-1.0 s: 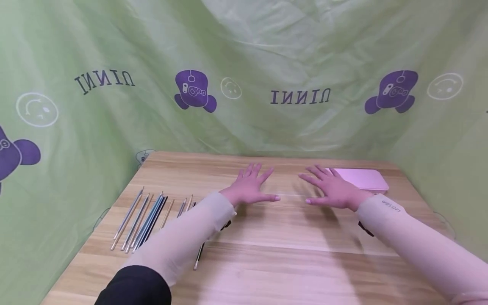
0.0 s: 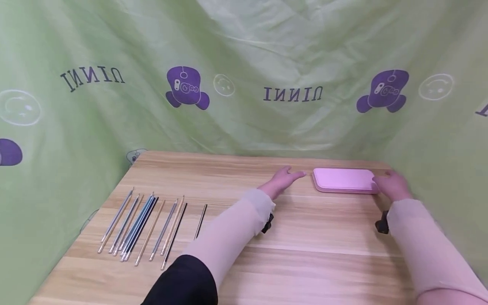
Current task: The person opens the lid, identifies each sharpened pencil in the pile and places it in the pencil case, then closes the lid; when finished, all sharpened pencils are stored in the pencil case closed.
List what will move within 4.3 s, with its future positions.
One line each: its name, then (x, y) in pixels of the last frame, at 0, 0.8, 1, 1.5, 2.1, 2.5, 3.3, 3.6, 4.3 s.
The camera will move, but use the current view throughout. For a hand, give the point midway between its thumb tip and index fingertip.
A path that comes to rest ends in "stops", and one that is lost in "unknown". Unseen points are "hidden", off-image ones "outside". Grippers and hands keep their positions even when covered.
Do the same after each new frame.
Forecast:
pink pencil case: (345, 180) (296, 182) (285, 185) (274, 204) (270, 213) (263, 213) (266, 215) (269, 209) (265, 202)
left hand: (299, 170) (274, 177) (262, 183) (251, 203) (247, 213) (244, 211) (243, 211) (244, 212) (239, 215)

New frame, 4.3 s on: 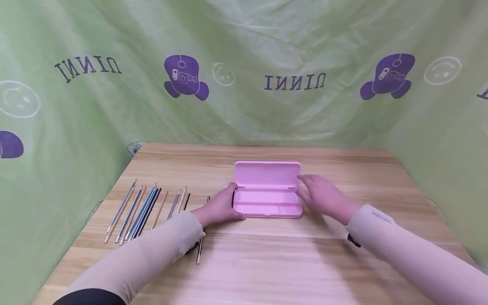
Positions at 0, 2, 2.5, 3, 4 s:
teal pencil: (122, 205) (122, 205) (122, 205) (141, 191) (178, 161)
left hand: (242, 205) (119, 198) (116, 207) unknown
right hand: (297, 182) (293, 205) unknown

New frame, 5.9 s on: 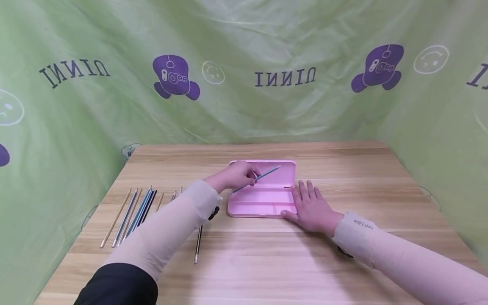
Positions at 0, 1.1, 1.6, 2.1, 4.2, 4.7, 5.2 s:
teal pencil: (255, 179) (261, 199) stops
yellow pencil: (116, 218) (116, 218) (116, 218) (116, 218) hidden (152, 166) (197, 152)
left hand: (258, 180) (256, 190) (182, 180) (121, 189) unknown

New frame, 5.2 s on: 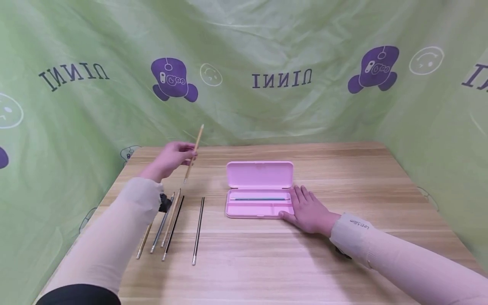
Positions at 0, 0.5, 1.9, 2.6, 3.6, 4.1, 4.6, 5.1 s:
yellow pencil: (194, 153) (242, 173) (262, 197) stops
gray-blue pencil: (124, 216) (124, 216) (124, 216) (124, 216) (124, 216) (120, 223) (120, 223) (142, 200)
left hand: (196, 152) (245, 173) (262, 194) (227, 171) (126, 188) (122, 208) (125, 213) unknown

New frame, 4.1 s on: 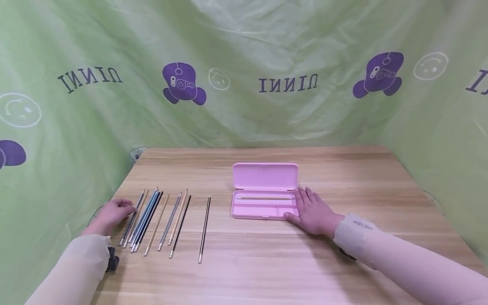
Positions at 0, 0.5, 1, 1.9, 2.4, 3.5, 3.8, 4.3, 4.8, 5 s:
gray-blue pencil: (132, 218) (132, 218) (152, 198) (186, 162) (219, 164) (253, 182) (260, 188) (264, 200) stops

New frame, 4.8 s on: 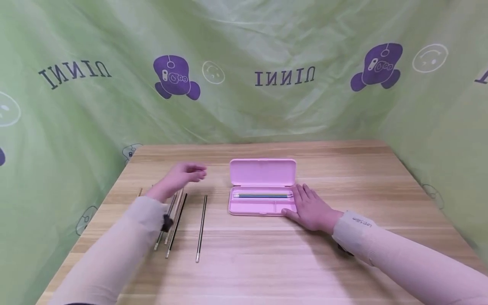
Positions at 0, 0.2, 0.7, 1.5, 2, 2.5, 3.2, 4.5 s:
teal pencil: (137, 216) (137, 216) (137, 216) (137, 216) (137, 216) (140, 218) (139, 215) (210, 167)
left hand: (204, 172) (169, 172) (136, 197) (142, 204) (138, 204) (142, 205) (143, 206) (211, 162)

